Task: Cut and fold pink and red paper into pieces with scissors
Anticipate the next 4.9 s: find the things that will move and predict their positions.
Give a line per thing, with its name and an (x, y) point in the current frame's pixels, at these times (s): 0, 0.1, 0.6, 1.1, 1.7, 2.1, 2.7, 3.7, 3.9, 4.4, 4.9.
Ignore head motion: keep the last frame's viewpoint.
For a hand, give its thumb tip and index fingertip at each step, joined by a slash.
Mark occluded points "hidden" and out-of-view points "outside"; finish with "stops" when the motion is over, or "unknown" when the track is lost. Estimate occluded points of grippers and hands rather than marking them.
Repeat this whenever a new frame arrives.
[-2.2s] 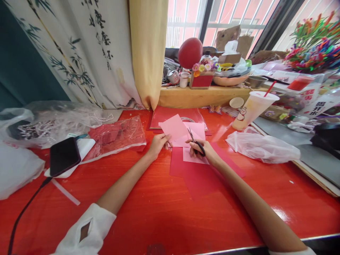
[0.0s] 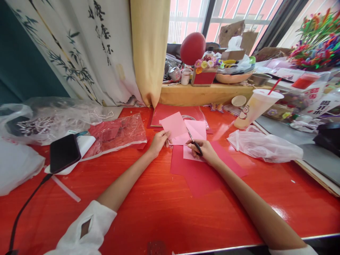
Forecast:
left hand: (171, 131)/(171, 138) (171, 131)/(171, 138) (173, 132)/(172, 139) (173, 132)/(172, 140) (174, 132)/(173, 140) (175, 133)/(173, 141) (175, 133)/(174, 142) stops

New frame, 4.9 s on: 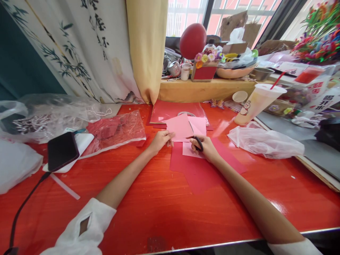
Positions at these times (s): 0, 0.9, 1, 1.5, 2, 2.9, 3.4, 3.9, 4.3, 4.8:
black-handled scissors: (197, 142) (197, 141) (197, 142) (198, 141) (198, 141) (198, 140) (198, 140) (199, 140) (199, 139) (204, 134)
left hand: (176, 132)/(172, 140) (177, 133)/(173, 141) (176, 133)/(173, 141) (176, 133)/(173, 142) (177, 134)/(173, 143) (178, 135)/(173, 144) stops
right hand: (190, 139)/(188, 141) (190, 139)/(191, 144) (190, 139)/(193, 145) (190, 139)/(194, 146) (191, 138)/(195, 146) (191, 138)/(195, 146) (192, 137)/(195, 145) (191, 137)/(196, 146) (191, 137)/(196, 145) (198, 131)/(199, 137)

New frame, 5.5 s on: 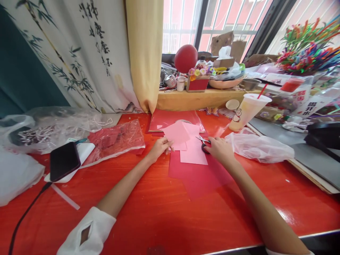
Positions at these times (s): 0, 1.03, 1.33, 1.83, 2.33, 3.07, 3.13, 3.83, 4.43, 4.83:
black-handled scissors: (205, 144) (206, 144) (206, 144) (209, 139) (191, 147) (203, 142) (204, 142) (195, 147) stops
pink paper square: (176, 133) (181, 139) (180, 139) (177, 139) (169, 122) (179, 134) (182, 132) (173, 121) stops
left hand: (174, 141)/(174, 144) (174, 140)/(172, 146) (173, 140)/(170, 146) (171, 137)/(171, 141) (161, 119)/(162, 125) (174, 128)/(177, 121) (179, 134)/(183, 129) (177, 132)/(177, 139) stops
right hand: (205, 144)/(207, 139) (213, 146)/(214, 144) (206, 148)/(211, 146) (213, 140)/(205, 136) (187, 149)/(184, 146) (190, 143)/(200, 142) (191, 141)/(202, 141) (188, 145)/(185, 144) (189, 145)/(187, 146) (189, 146)/(188, 147)

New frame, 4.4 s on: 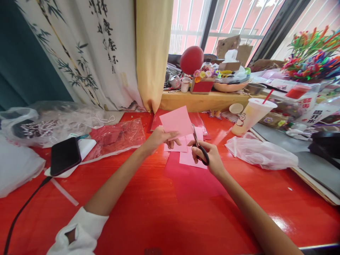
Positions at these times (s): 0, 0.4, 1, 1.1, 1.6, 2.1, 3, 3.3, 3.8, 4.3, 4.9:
black-handled scissors: (199, 149) (198, 148) (198, 148) (198, 148) (199, 148) (199, 148) (199, 148) (201, 146) (207, 139) (208, 140) (211, 140)
pink paper square: (177, 122) (177, 122) (176, 122) (177, 123) (177, 124) (178, 126) (180, 129) (180, 130) (181, 139) (184, 142) (182, 144)
left hand: (180, 133)/(180, 141) (180, 133)/(180, 140) (179, 133)/(179, 140) (180, 134)/(179, 141) (180, 135)/(179, 142) (181, 137)/(180, 145) (183, 139)/(181, 148) (183, 139)/(181, 147) (181, 146)/(174, 152) (182, 150)/(177, 155) (181, 151)/(174, 157)
right hand: (192, 147)/(190, 148) (191, 148)/(190, 148) (190, 148)/(191, 149) (191, 148)/(191, 149) (191, 148)/(191, 149) (191, 147)/(191, 149) (192, 147)/(192, 149) (193, 146)/(194, 149) (195, 144)/(200, 135) (198, 145)/(202, 138) (201, 143)/(207, 136)

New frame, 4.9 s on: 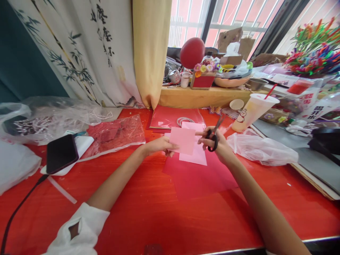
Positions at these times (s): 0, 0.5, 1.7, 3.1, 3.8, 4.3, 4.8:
black-handled scissors: (212, 136) (207, 140) (218, 145) (219, 149) stops
pink paper square: (182, 140) (183, 142) (181, 138) (168, 175) stops
pink paper piece: (167, 135) (167, 135) (167, 135) (177, 142) (174, 129) (215, 124) (216, 122)
left hand: (180, 148)/(174, 154) (181, 150)/(175, 156) (179, 150)/(178, 156) (174, 150)/(171, 134) (165, 125)/(170, 119) (153, 141)/(156, 139) (132, 140)/(132, 127)
right hand: (201, 140)/(207, 132) (197, 145)/(201, 139) (225, 148)/(222, 151) (174, 175)/(174, 171) (191, 141)/(191, 135) (212, 131)/(218, 141) (207, 133)/(207, 135)

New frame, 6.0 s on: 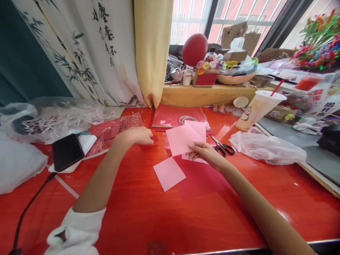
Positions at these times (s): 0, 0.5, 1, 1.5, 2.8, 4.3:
pink paper piece: (183, 140) (179, 155) (183, 158) (189, 150) (194, 153) (193, 151)
small red paper square: hidden (170, 143) (180, 143) (190, 135) (194, 137) (191, 135)
left hand: (151, 143)/(149, 145) (171, 139)/(172, 132) (182, 140)/(185, 125) (186, 134)/(180, 137) (191, 131)/(187, 138) (192, 140)/(194, 140)
right hand: (189, 146)/(189, 151) (186, 152)/(185, 157) (188, 144)/(184, 146) (199, 136)/(194, 134) (203, 135)/(198, 133) (204, 133)/(199, 134)

